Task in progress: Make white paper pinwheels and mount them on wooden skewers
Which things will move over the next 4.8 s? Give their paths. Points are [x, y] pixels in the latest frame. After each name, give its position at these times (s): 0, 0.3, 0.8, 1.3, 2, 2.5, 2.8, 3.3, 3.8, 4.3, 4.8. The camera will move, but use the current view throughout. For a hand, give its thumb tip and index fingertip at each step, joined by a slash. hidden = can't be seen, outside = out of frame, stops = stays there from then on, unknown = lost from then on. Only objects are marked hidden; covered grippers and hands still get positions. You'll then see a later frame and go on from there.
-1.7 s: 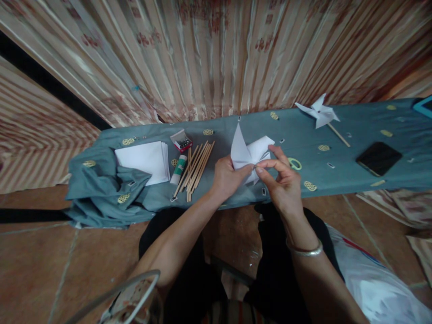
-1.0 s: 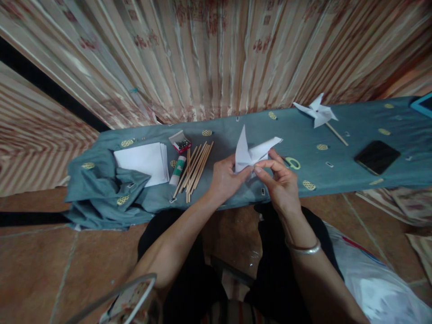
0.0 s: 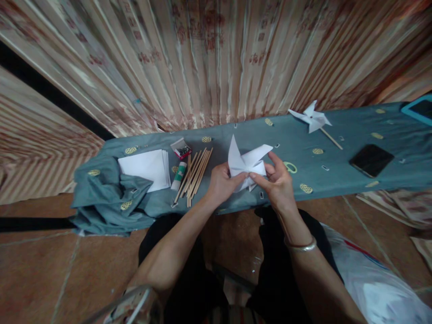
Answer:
right hand: [250, 173]/[266, 151] [250, 173]/[262, 153] [249, 173]/[263, 152] [249, 173]/[264, 153] [248, 175]/[262, 155] [249, 175]/[260, 156] [248, 175]/[259, 157] [248, 175]/[257, 158] [248, 174]/[257, 161] [247, 174]/[255, 163] [247, 175]/[255, 165]

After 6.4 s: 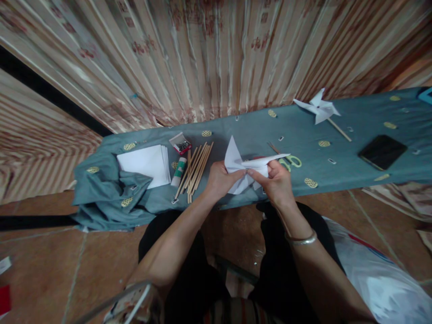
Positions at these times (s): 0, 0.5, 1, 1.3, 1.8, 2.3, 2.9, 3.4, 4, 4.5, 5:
white paper pinwheel: [244, 167] [244, 167] [244, 170] [241, 171] [249, 166] [251, 168] [246, 172] [250, 170] [262, 180] [271, 183] [271, 184]
wooden skewer: hidden hidden hidden hidden hidden hidden hidden [221, 157] [250, 174] [261, 173] [262, 174]
left hand: [246, 171]/[243, 171] [245, 173]/[244, 171] [246, 176]/[244, 172] [246, 176]/[242, 173] [220, 156]/[225, 158] [206, 165]/[207, 163] [203, 163]/[206, 165] [216, 162]/[216, 163] [243, 187]/[238, 186] [239, 190]/[237, 193] [237, 192]/[233, 197]
right hand: [247, 171]/[254, 161] [246, 171]/[252, 163] [245, 172]/[250, 165] [241, 174]/[247, 166] [251, 167]/[257, 161] [254, 169]/[259, 162] [251, 175]/[254, 169] [258, 173]/[261, 164] [279, 179]/[274, 173] [282, 181]/[282, 170] [282, 182]/[287, 163]

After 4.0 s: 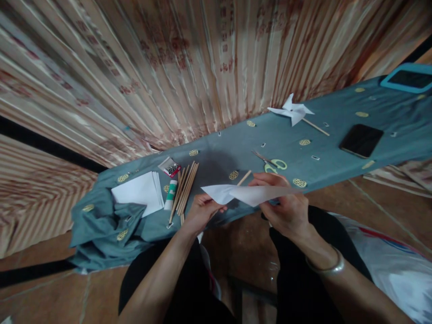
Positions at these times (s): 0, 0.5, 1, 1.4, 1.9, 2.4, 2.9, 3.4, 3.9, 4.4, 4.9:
white paper pinwheel: [243, 193] [249, 195] [248, 198] [248, 199] [249, 199] [250, 200] [250, 199] [243, 186] [231, 181] [235, 195] [237, 195]
wooden skewer: [235, 187] [246, 184] [247, 185] [248, 187] [248, 187] [248, 188] [249, 188] [227, 204] [217, 217] [232, 238] [242, 236]
left hand: [229, 202]/[227, 202] [228, 205]/[227, 208] [226, 208]/[223, 213] [225, 209]/[224, 211] [226, 209]/[224, 212] [227, 209]/[223, 213] [227, 208]/[223, 212] [229, 206]/[229, 204] [226, 206]/[223, 204] [238, 221]/[235, 220] [244, 221]/[245, 221]
right hand: [259, 189]/[251, 185] [261, 191]/[255, 182] [261, 192]/[255, 177] [259, 194]/[253, 181] [259, 193]/[253, 179] [259, 196]/[254, 182] [260, 197]/[255, 181] [249, 184]/[250, 178] [231, 182]/[230, 176] [238, 194]/[234, 188] [239, 194]/[236, 187]

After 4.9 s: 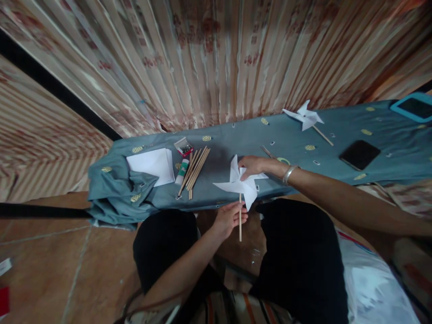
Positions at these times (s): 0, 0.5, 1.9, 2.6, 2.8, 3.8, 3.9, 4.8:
white paper pinwheel: [240, 183] [241, 183] [241, 184] [240, 185] [240, 183] [231, 155] [229, 149] [232, 118]
wooden skewer: [240, 216] [242, 216] [242, 214] [242, 213] [242, 213] [236, 189] [235, 184] [236, 153]
left hand: [244, 204]/[245, 204] [248, 202]/[247, 207] [246, 200]/[248, 209] [245, 198]/[249, 209] [245, 198]/[249, 208] [240, 176]/[242, 182] [239, 171]/[240, 177] [240, 144]/[240, 148]
right hand: [243, 181]/[240, 176] [243, 181]/[242, 178] [242, 182]/[245, 178] [241, 182]/[245, 179] [241, 182]/[241, 177] [260, 143]/[260, 141] [256, 148]/[254, 151] [234, 168]/[236, 178]

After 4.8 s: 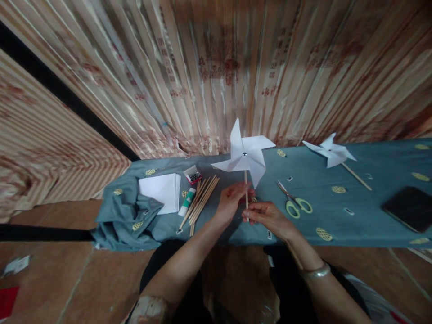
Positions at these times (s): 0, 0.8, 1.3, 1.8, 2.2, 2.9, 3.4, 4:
white paper pinwheel: [245, 155] [241, 158] [261, 177] [258, 173] [249, 167] [254, 169] [246, 165] [258, 175]
wooden skewer: [246, 193] [238, 196] [247, 214] [245, 208] [241, 205] [243, 207] [240, 204] [246, 212]
left hand: [251, 185]/[252, 186] [242, 200]/[240, 195] [251, 219]/[249, 213] [248, 214]/[245, 208] [245, 209]/[243, 203] [246, 208]/[246, 203] [243, 206]/[241, 199] [250, 215]/[247, 208]
right hand: [242, 213]/[245, 221] [259, 191]/[257, 197] [290, 176]/[290, 172] [289, 177]/[289, 172] [259, 193]/[263, 180] [251, 197]/[252, 188] [259, 192]/[256, 190] [289, 179]/[289, 175]

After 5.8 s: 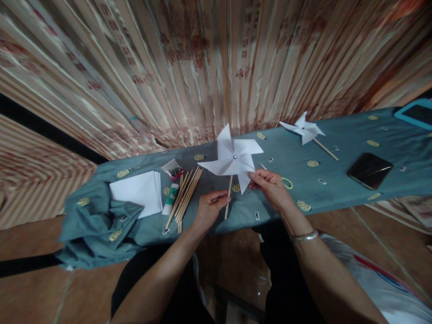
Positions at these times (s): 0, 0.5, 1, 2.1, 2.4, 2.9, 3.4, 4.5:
right hand: [248, 173]/[249, 181] [242, 178]/[243, 186] [235, 185]/[237, 192] [264, 168]/[266, 165] [260, 170]/[262, 168] [255, 174]/[257, 171] [248, 179]/[250, 176] [235, 190]/[237, 190]

